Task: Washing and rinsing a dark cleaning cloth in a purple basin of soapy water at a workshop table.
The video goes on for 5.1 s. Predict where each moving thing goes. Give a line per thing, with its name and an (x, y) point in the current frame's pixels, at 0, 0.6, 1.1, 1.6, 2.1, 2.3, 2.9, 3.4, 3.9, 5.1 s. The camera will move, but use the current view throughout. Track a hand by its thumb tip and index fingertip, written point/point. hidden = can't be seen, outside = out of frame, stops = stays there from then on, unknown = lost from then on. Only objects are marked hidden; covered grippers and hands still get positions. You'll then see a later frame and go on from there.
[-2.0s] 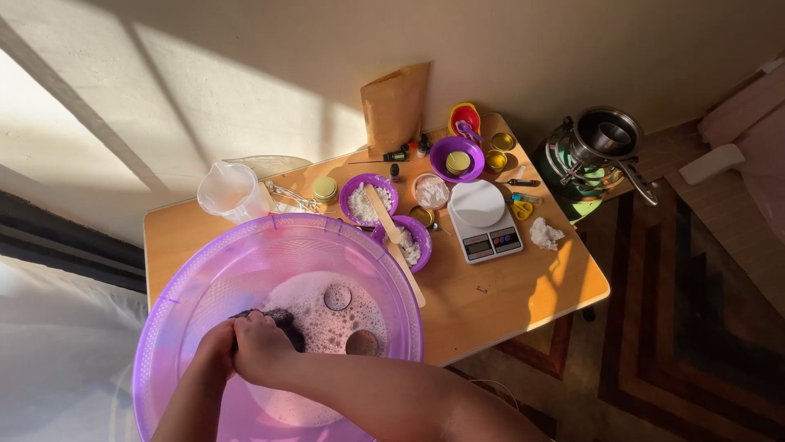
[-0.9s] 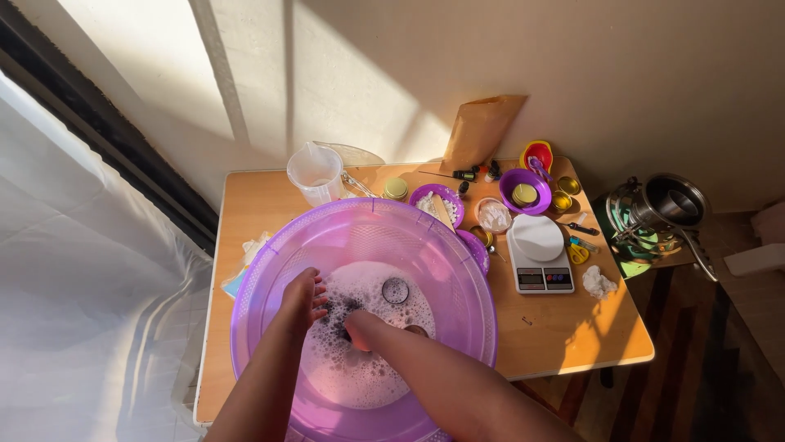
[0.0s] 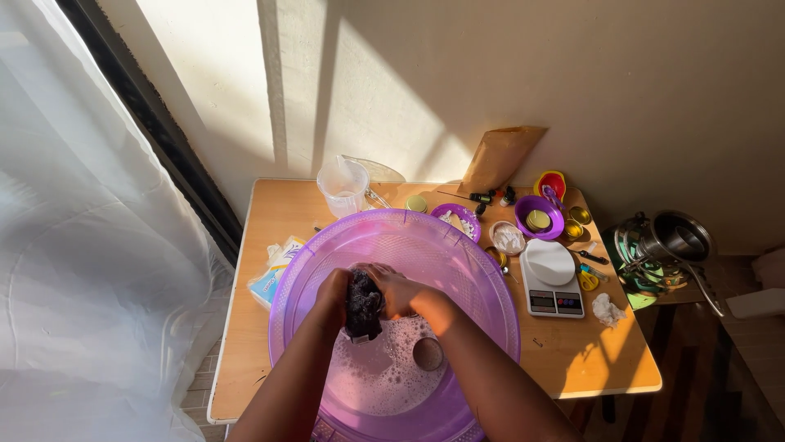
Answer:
dark grey cleaning cloth: (362, 303) (359, 328) (366, 311) (371, 307) (368, 306) (361, 303) (377, 317) (371, 315) (372, 310) (364, 288)
left hand: (349, 280)/(351, 281) (345, 277)/(336, 284) (346, 267)/(343, 291) (365, 274)/(363, 286) (339, 291)/(336, 296) (336, 286)/(334, 283) (347, 278)/(343, 279) (349, 278)/(345, 280) (349, 278)/(346, 281) (353, 262)/(352, 267)
right hand: (376, 316)/(354, 265) (376, 344)/(356, 322) (365, 295)/(357, 283) (358, 294)/(370, 277) (351, 310)/(375, 290) (366, 303)/(380, 292) (368, 366)/(363, 342) (371, 372)/(361, 345) (370, 359)/(357, 331) (379, 270)/(378, 273)

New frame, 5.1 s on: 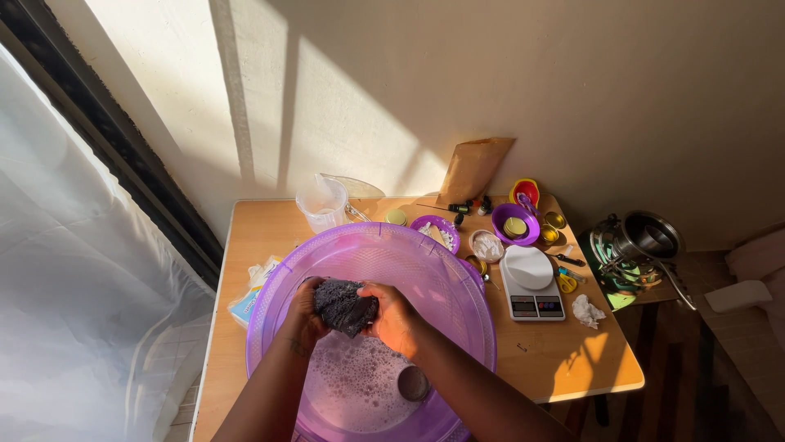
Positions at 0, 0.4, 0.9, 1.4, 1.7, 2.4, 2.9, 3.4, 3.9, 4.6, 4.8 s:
dark grey cleaning cloth: (343, 306) (352, 314) (359, 295) (347, 309) (352, 322) (361, 312) (366, 311) (364, 300) (352, 316) (357, 309) (362, 307)
left hand: (332, 280)/(332, 285) (342, 279)/(329, 288) (374, 298)/(375, 278) (364, 300)/(367, 302) (374, 326)/(370, 329) (352, 328)/(348, 323) (355, 317)/(355, 317) (360, 314)/(357, 297) (367, 309)/(369, 306) (377, 324)/(362, 321) (370, 321)/(358, 321)
right hand: (355, 287)/(356, 290) (351, 309)/(352, 287) (370, 252)/(372, 243) (367, 291)/(347, 258) (378, 308)/(352, 288) (368, 320)/(360, 305) (377, 337)/(365, 320) (367, 323)/(355, 295) (366, 292)/(349, 272) (362, 300)/(360, 300) (375, 315)/(364, 296)

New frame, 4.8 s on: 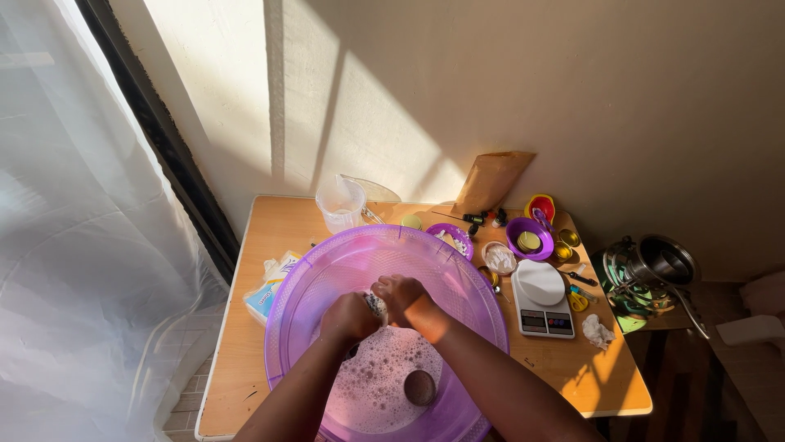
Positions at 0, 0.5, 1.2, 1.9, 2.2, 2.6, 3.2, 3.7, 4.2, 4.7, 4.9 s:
left hand: (383, 319)/(370, 318) (370, 313)/(371, 306) (379, 308)/(373, 305) (377, 320)/(372, 307) (368, 312)/(367, 294) (363, 309)/(368, 300) (375, 323)/(368, 304) (386, 330)/(377, 327) (385, 322)/(374, 313) (379, 318)/(369, 313) (377, 316)/(368, 313)
right hand: (385, 315)/(376, 296) (390, 323)/(389, 305) (392, 292)/(378, 257) (390, 309)/(386, 288) (387, 309)/(387, 293) (391, 316)/(386, 304) (389, 305)/(376, 268) (389, 284)/(384, 275) (392, 300)/(384, 283) (394, 304)/(389, 294) (394, 306)/(389, 299)

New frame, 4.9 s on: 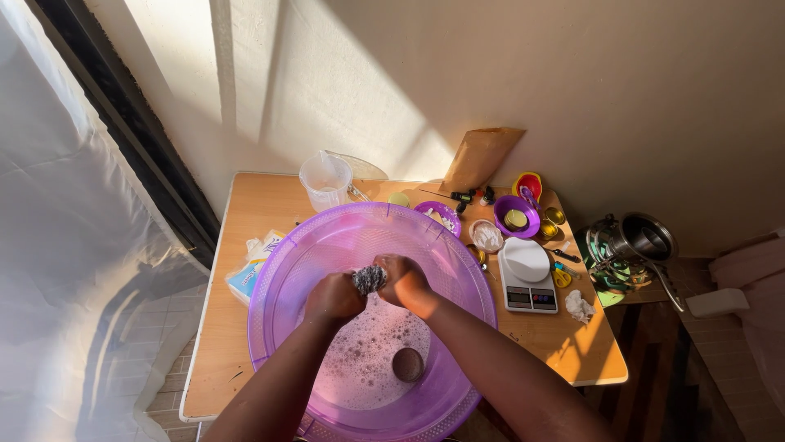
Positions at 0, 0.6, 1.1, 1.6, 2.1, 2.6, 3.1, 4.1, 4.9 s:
dark grey cleaning cloth: (368, 279) (368, 279) (364, 272) (361, 260) (367, 255) (353, 249) (366, 254) (368, 247) (368, 284)
left hand: (367, 293)/(358, 290) (364, 294)/(356, 289) (362, 288)/(354, 281) (343, 273)/(333, 268) (359, 272)/(352, 241) (348, 242)/(323, 247) (365, 255)/(338, 232) (344, 251)/(339, 259) (382, 243)/(367, 248)
right hand: (384, 283)/(378, 275) (383, 290)/(375, 281) (384, 275)/(373, 259) (379, 264)/(376, 254) (381, 266)/(385, 248) (363, 264)/(369, 240) (356, 281)/(357, 250) (393, 241)/(389, 260) (392, 242)/(384, 282)

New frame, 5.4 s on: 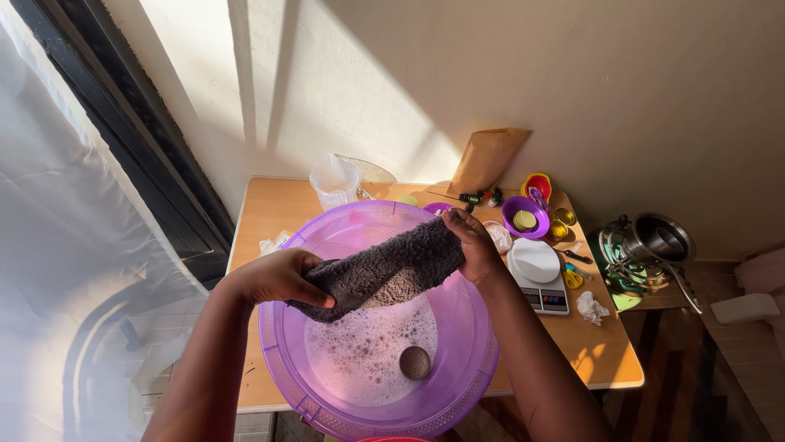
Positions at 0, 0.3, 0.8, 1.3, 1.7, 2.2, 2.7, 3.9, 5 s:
dark grey cleaning cloth: (380, 273) (381, 273) (388, 266) (382, 288) (383, 288) (365, 285) (359, 267) (346, 267) (347, 275)
small round metal tin: (415, 362) (415, 362) (415, 362) (415, 362) (415, 362) (415, 362) (415, 362) (391, 350) (378, 257)
left hand: (332, 304)/(325, 295) (299, 235)/(354, 240) (347, 267)/(319, 274) (348, 325)/(340, 302) (366, 282)/(345, 301) (369, 283)/(362, 292) (369, 279)/(367, 293) (359, 277)/(357, 289) (348, 265)/(349, 272)
right hand: (445, 212)/(446, 221) (452, 197)/(441, 199) (461, 227)/(469, 212) (412, 311)/(412, 266) (402, 275)/(425, 288) (389, 291)/(395, 303) (414, 369)/(398, 363) (397, 336)/(373, 346) (377, 242)/(370, 253)

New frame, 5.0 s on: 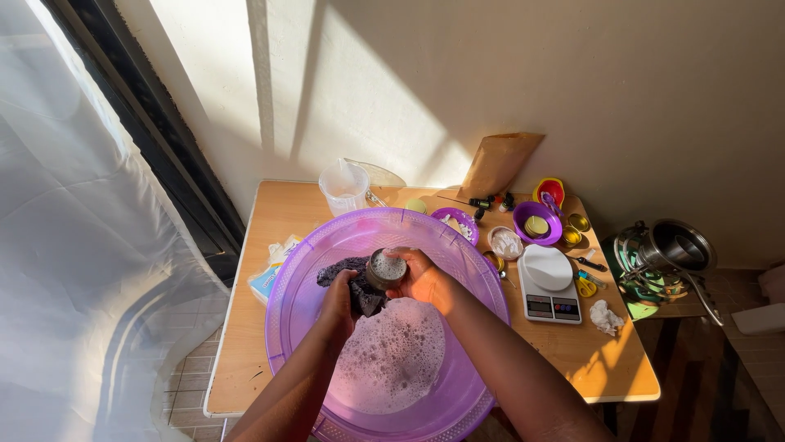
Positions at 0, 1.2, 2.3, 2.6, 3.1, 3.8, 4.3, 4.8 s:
dark grey cleaning cloth: (356, 282) (341, 286) (365, 317) (371, 300) (381, 290) (369, 307) (366, 314) (352, 311)
left hand: (357, 272)/(357, 279) (351, 287)/(339, 296) (373, 291)/(377, 283) (380, 287)/(359, 265) (397, 257)/(372, 261) (379, 287)/(372, 271) (375, 289)/(366, 280) (361, 290)/(353, 285)
right hand: (386, 250)/(379, 260) (394, 242)/(395, 253) (365, 261)/(361, 258) (384, 248)/(382, 254) (382, 240)/(381, 256) (390, 250)/(375, 247) (374, 265)/(369, 259) (376, 261)/(372, 265)

